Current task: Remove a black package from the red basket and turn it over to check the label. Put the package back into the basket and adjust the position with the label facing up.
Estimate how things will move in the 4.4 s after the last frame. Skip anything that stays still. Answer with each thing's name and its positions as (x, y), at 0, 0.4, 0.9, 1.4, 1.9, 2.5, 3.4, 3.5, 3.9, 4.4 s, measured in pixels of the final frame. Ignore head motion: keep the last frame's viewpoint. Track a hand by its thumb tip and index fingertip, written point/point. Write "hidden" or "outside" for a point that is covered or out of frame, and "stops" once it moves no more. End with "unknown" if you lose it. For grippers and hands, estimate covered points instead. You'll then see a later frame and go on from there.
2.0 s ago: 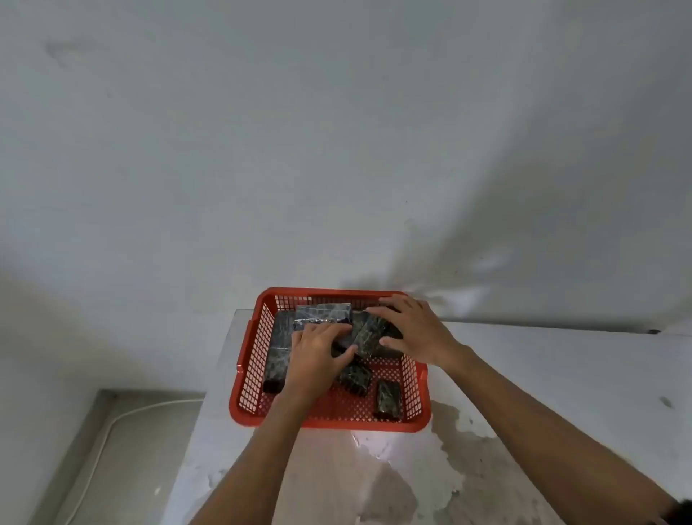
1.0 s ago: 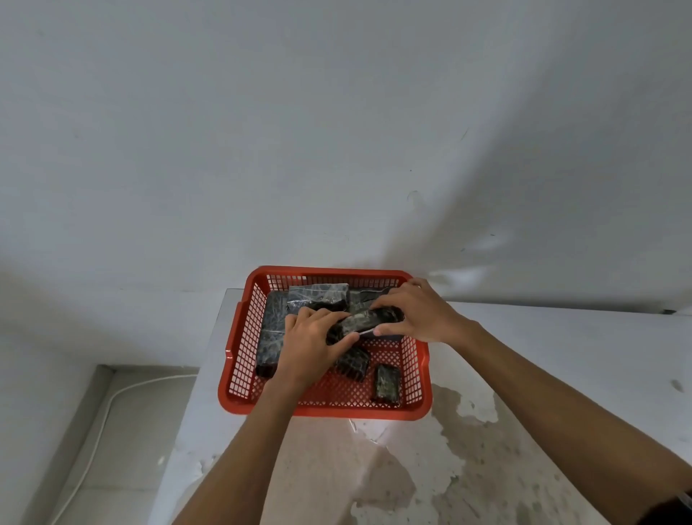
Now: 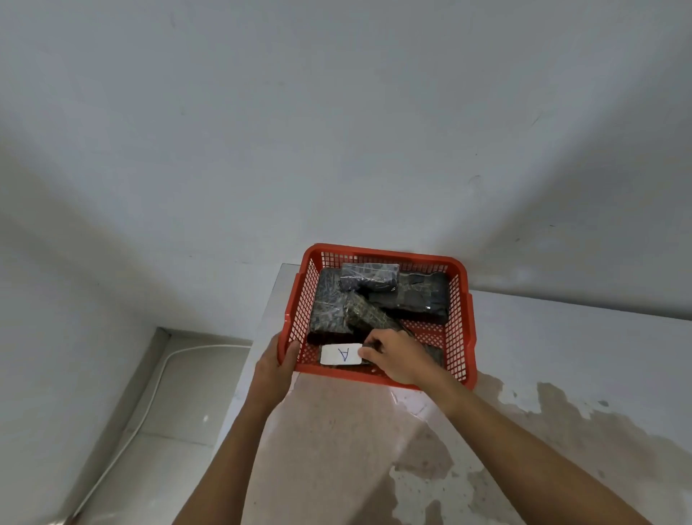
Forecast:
short black package labeled A: (346, 354) (334, 356) stops
long black package labeled A: (376, 319) (376, 319) (371, 315) (377, 310) (393, 513) outside outside outside (408, 515) (420, 512)
left hand: (300, 341)/(291, 331) (294, 342)/(291, 336) (295, 342)/(292, 338) (299, 344)/(291, 338) (315, 446)/(311, 425) outside/(370, 485) (371, 516)/(369, 484) (369, 503)/(363, 472) (367, 487)/(358, 465) (386, 513)/(368, 509)
right hand: (358, 347)/(362, 349) (347, 347)/(360, 351) (375, 332)/(392, 310) (382, 332)/(399, 305) (403, 516)/(407, 457) outside/(420, 483) (438, 524)/(435, 500) (438, 513)/(438, 495) (439, 496)/(446, 480) (447, 473)/(447, 452)

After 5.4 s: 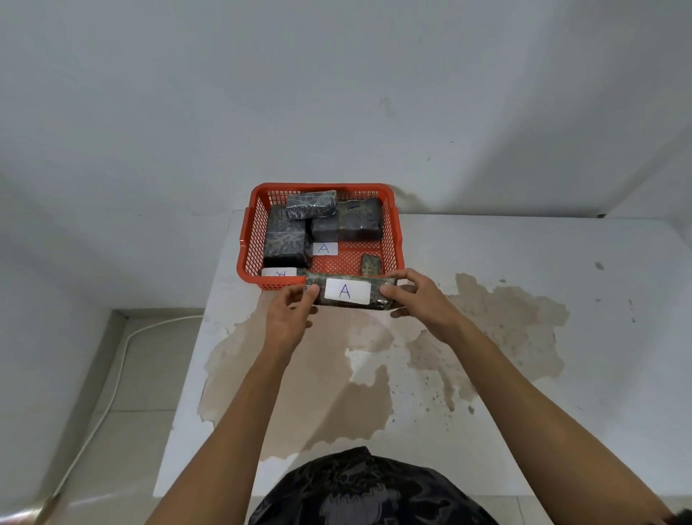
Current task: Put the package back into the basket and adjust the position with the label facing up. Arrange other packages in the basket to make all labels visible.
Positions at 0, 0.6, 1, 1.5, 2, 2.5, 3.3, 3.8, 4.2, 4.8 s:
long black package labeled A: (349, 291) (350, 254) (341, 272) (344, 270) (349, 272) stops
tiny black package labeled A: (371, 265) (371, 265) (371, 265) (371, 265) (371, 265) (369, 262) (371, 255) (358, 255) (359, 253) (367, 252)
left hand: (312, 285)/(309, 288) (308, 259)/(297, 241) (312, 263)/(304, 251) (318, 256)/(313, 248) (346, 247)/(344, 239) (373, 252)/(368, 256) (374, 243)/(371, 247) (350, 241)/(343, 245) (354, 256)/(357, 236) (360, 242)/(355, 242)
right hand: (380, 287)/(384, 278) (376, 239)/(381, 232) (361, 259)/(369, 257) (369, 251)/(360, 241) (366, 243)/(368, 239) (388, 243)/(404, 227) (391, 239)/(395, 234) (391, 239)/(393, 237) (391, 239)/(393, 237) (392, 243)/(392, 243)

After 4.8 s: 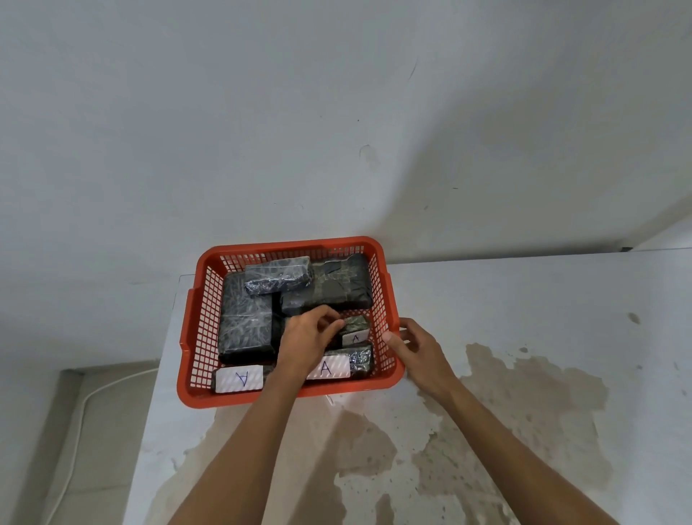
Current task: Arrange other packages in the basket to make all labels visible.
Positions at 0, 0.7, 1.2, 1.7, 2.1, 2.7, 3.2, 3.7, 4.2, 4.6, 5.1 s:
medium black package labeled A: (277, 276) (277, 276) (277, 276) (277, 276) (277, 276) (281, 274) (292, 282) (294, 290) (314, 329) stops
left hand: (344, 322)/(338, 321) (351, 319)/(342, 319) (352, 323)/(338, 328) (340, 351)/(337, 347) (344, 340)/(340, 337) (280, 289)/(264, 261) (284, 284)/(273, 269) (285, 288)/(280, 273) (305, 312)/(304, 305) (294, 314)/(292, 311) (295, 331)/(293, 306)
right hand: (386, 330)/(386, 320) (386, 329)/(385, 322) (387, 329)/(386, 322) (387, 330)/(383, 325) (387, 331)/(383, 324) (375, 289)/(379, 280) (374, 290)/(379, 283) (374, 290)/(379, 285) stops

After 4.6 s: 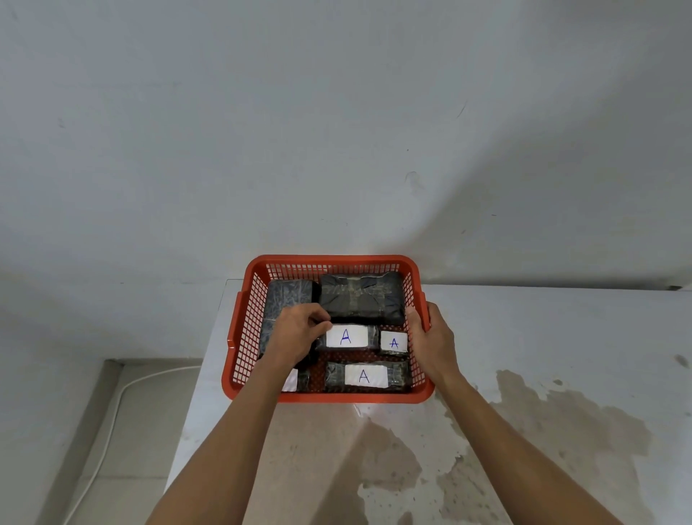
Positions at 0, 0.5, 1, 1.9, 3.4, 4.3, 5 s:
left hand: (330, 323)/(328, 320) (330, 340)/(330, 316) (327, 346)/(328, 317) (317, 339)/(309, 308) (301, 327)/(274, 289) (249, 315)/(238, 300) (252, 315)/(237, 299)
right hand: (410, 306)/(412, 306) (410, 306)/(411, 307) (411, 307)/(412, 307) (395, 311)/(414, 284) (379, 282)/(376, 273) (371, 285)/(366, 272) (363, 306)/(361, 278)

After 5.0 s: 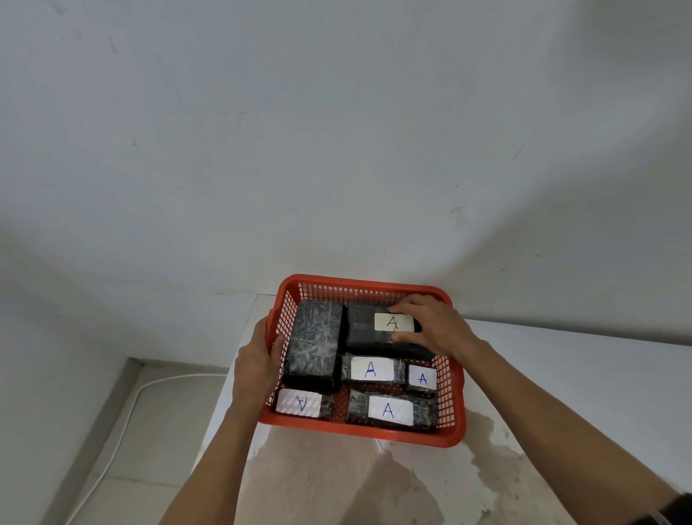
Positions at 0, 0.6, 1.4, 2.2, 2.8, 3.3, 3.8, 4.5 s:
left hand: (282, 334)/(268, 317) (339, 367)/(298, 327) (318, 353)/(298, 329) (310, 352)/(289, 325) (291, 352)/(286, 335) (289, 346)/(278, 340) (295, 361)/(258, 344) (295, 360)/(267, 355)
right hand: (392, 336)/(392, 306) (410, 344)/(446, 306) (411, 341)/(444, 309) (409, 342)/(439, 315) (411, 339)/(439, 317) (412, 340)/(438, 317) (399, 359)/(412, 336) (390, 382)/(391, 367)

